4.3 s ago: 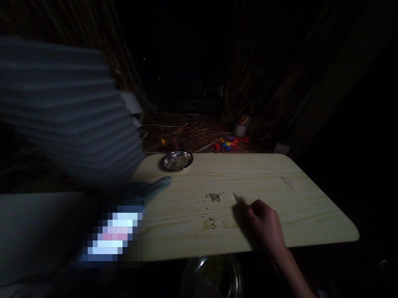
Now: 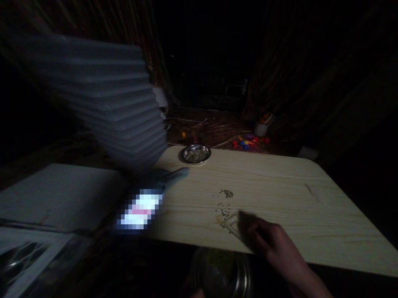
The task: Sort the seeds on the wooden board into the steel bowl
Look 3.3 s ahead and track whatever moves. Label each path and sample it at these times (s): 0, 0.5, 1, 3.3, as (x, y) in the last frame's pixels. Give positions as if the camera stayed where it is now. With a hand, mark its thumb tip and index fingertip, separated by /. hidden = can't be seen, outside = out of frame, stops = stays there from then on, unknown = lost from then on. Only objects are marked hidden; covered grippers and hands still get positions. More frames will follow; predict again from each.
clear plastic scraper: (232, 225) (230, 222) (235, 217) (209, 226)
right hand: (252, 231)/(249, 236) (248, 227)/(247, 233) (255, 224)/(252, 230) (234, 230)/(218, 228)

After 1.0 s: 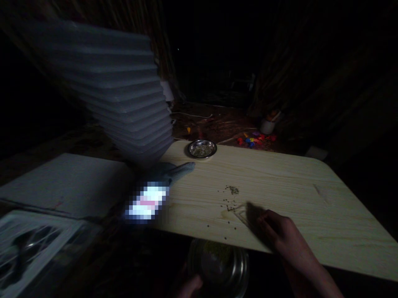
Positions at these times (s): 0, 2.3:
clear plastic scraper: (241, 214) (215, 221)
left hand: (203, 263)/(209, 259) (194, 256)/(200, 248)
right hand: (261, 222)/(258, 227) (240, 226)/(224, 223)

